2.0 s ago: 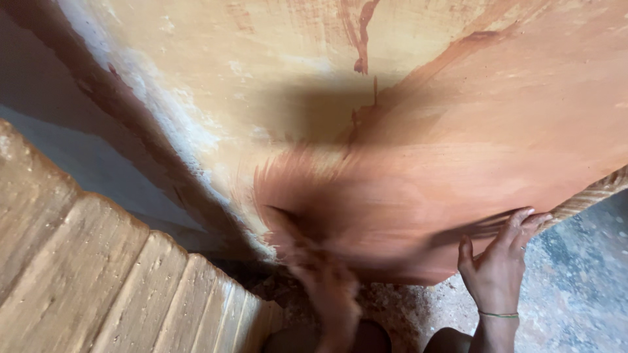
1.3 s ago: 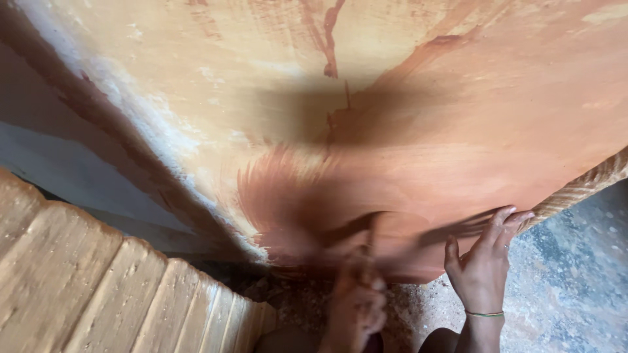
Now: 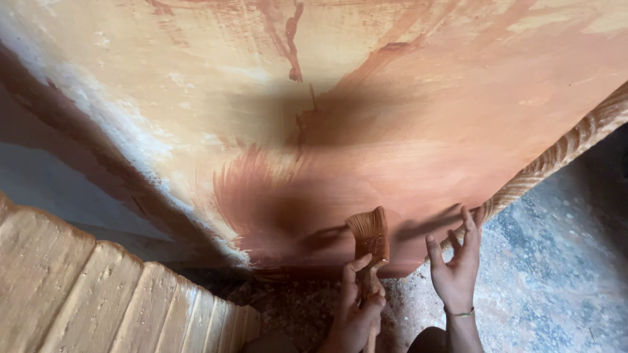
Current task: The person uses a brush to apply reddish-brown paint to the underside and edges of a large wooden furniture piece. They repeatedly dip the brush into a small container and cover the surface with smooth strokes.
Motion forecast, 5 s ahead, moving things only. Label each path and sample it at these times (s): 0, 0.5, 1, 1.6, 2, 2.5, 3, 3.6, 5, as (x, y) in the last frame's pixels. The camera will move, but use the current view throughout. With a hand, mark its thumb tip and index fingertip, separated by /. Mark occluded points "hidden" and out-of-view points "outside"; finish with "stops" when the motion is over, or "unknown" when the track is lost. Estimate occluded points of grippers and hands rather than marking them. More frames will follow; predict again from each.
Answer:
wide wooden paintbrush: (372, 250) (412, 267) (529, 244) (405, 255) (468, 216) (376, 254) (416, 217) (359, 274) (373, 304)
left hand: (382, 301)/(369, 258) (411, 309)/(393, 257) (411, 284)/(401, 240) (363, 257)/(344, 221) (355, 258)/(338, 224) (351, 259)/(334, 226) (348, 261)/(331, 228) (336, 252)/(319, 223) (334, 271)/(324, 247)
right hand: (429, 240)/(462, 211) (413, 310)/(407, 289) (503, 257)/(485, 262) (415, 291)/(411, 261) (480, 269)/(474, 241) (386, 286)/(380, 263) (432, 275)/(428, 241) (376, 306)/(377, 277) (396, 328)/(387, 304)

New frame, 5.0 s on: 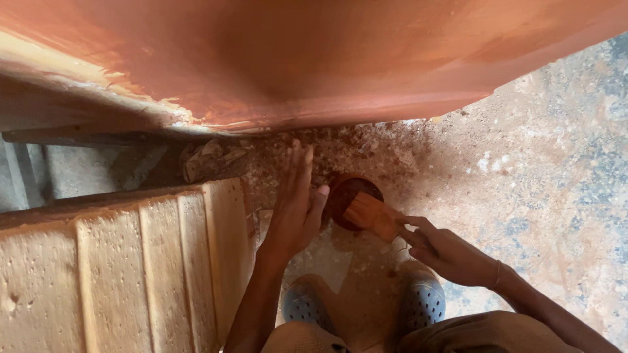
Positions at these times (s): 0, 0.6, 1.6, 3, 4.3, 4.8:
wide wooden paintbrush: (381, 220) (398, 204) (343, 151) (495, 149) (447, 155) (469, 112)
left hand: (325, 186)/(307, 148) (315, 184)/(292, 143) (290, 166)/(267, 112) (289, 159)/(273, 115) (291, 157)/(269, 112) (290, 157)/(267, 118)
right hand: (413, 251)/(400, 219) (420, 237)/(408, 220) (361, 192)/(356, 179) (476, 177)/(482, 163) (443, 192)/(449, 164) (449, 191)/(472, 141)

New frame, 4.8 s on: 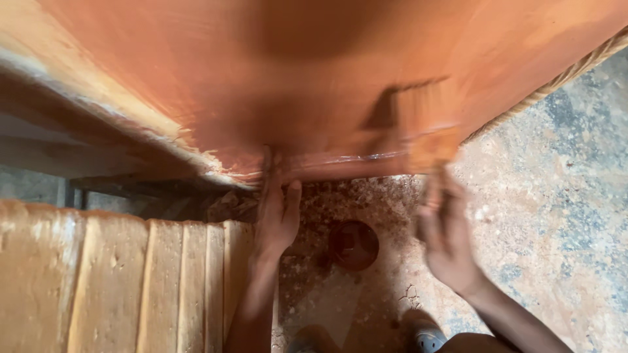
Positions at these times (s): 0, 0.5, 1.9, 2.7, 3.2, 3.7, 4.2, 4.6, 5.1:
wide wooden paintbrush: (432, 145) (359, 161) (275, 188) (348, 173) (447, 177) (373, 229) (358, 231) (365, 227) (374, 242)
left hand: (294, 183)/(276, 152) (287, 183)/(267, 154) (249, 197)/(232, 170) (262, 194)/(254, 171) (288, 190)/(280, 168) (323, 204)/(314, 180) (323, 215)/(315, 194) (315, 212)/(309, 193) (310, 212)/(306, 193)
right hand: (423, 208)/(436, 167) (376, 205)/(366, 188) (295, 210)/(292, 204) (354, 203)/(347, 193) (447, 207)/(447, 187) (407, 260)/(391, 237) (395, 254)/(376, 235) (389, 242)/(379, 241) (416, 260)/(398, 264)

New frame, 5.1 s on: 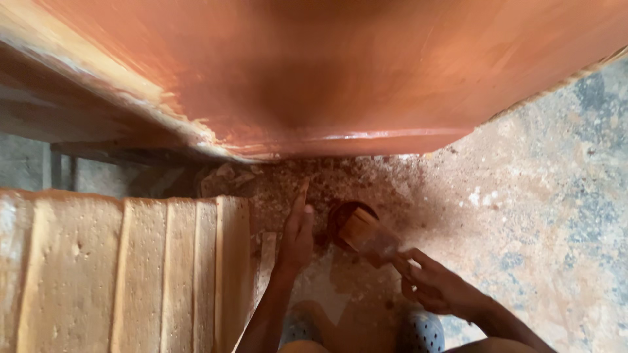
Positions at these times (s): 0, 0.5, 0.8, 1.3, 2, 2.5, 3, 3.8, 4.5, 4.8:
wide wooden paintbrush: (375, 242) (381, 246) (384, 250) (381, 295) hidden hidden hidden hidden hidden hidden
left hand: (308, 207)/(306, 186) (294, 205)/(293, 180) (282, 201)/(277, 175) (146, 246)/(145, 71) unknown
right hand: (418, 265)/(398, 267) (415, 279)/(403, 259) (414, 280)/(406, 256) outside/(439, 330) unknown

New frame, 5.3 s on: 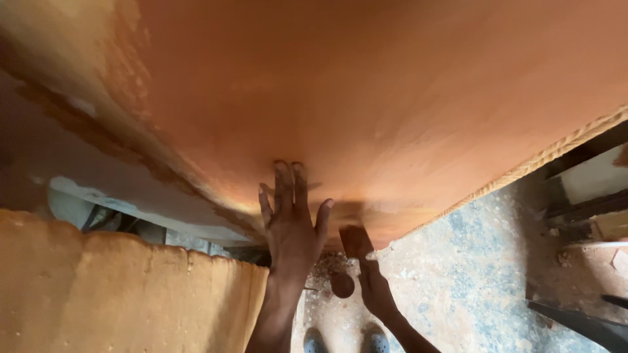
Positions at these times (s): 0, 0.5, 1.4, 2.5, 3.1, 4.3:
wide wooden paintbrush: (359, 247) (391, 198) (453, 176) (480, 179) (445, 211) (336, 239)
left hand: (328, 200)/(296, 165) (314, 206)/(296, 166) (328, 230)/(298, 189) (320, 201)/(285, 162) (319, 200)/(283, 158) (324, 206)/(298, 167)
right hand: (360, 272)/(362, 259) (401, 265)/(407, 239) (438, 251)/(457, 220) (465, 223)/(480, 207) (442, 238)/(449, 223) (347, 259)/(346, 249)

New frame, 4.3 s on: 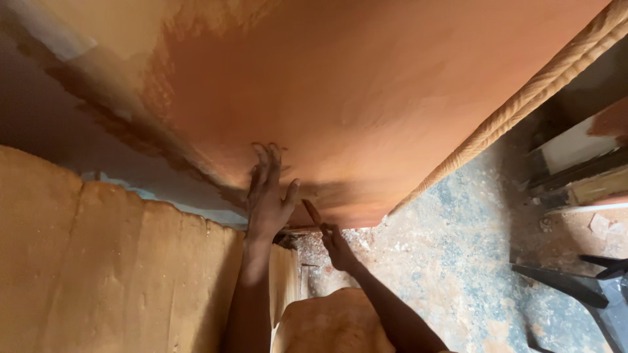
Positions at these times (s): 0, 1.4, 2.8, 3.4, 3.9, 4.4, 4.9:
wide wooden paintbrush: (316, 217) (428, 213) (447, 142) (440, 187) (412, 143) (345, 215) (342, 117)
left hand: (296, 181)/(270, 145) (285, 187)/(253, 155) (279, 195)/(250, 161) (278, 196)/(249, 158) (277, 196)/(247, 160) (276, 196)/(245, 160) (229, 192)/(190, 160)
right hand: (326, 235)/(325, 226) (422, 230)/(425, 225) (429, 199)/(451, 165) (445, 247)/(453, 212) (401, 205)/(426, 172) (346, 251)/(353, 227) (349, 216)/(357, 161)

